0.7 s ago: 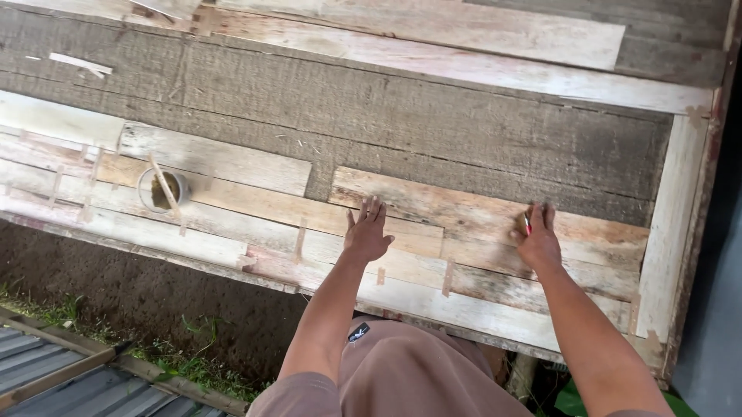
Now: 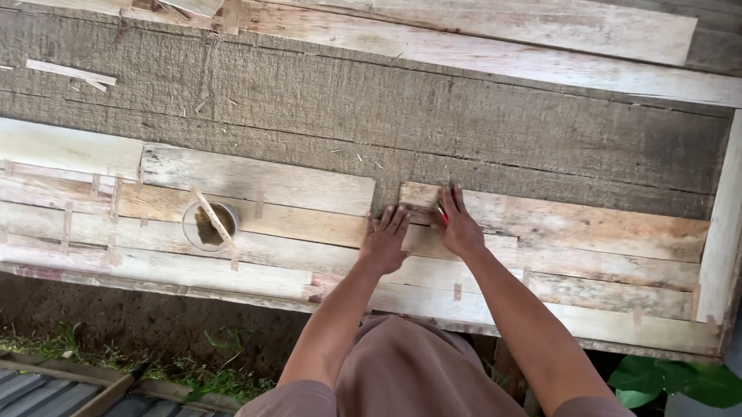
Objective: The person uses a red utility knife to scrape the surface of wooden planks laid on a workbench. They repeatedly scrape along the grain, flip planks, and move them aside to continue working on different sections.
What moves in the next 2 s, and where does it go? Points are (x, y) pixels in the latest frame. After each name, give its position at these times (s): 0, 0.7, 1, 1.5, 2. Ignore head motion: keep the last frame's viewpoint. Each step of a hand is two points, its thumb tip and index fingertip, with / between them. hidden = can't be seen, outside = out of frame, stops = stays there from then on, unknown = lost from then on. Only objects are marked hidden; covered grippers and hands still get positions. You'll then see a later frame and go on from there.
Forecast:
red utility knife: (442, 214) (441, 215) (442, 217) (466, 210) (524, 211)
left hand: (408, 253)/(408, 215) (396, 239)/(403, 212) stops
right hand: (432, 229)/(446, 187) (437, 231)/(445, 189) (433, 239)/(448, 190) (451, 218)/(472, 182) (515, 216)/(534, 195)

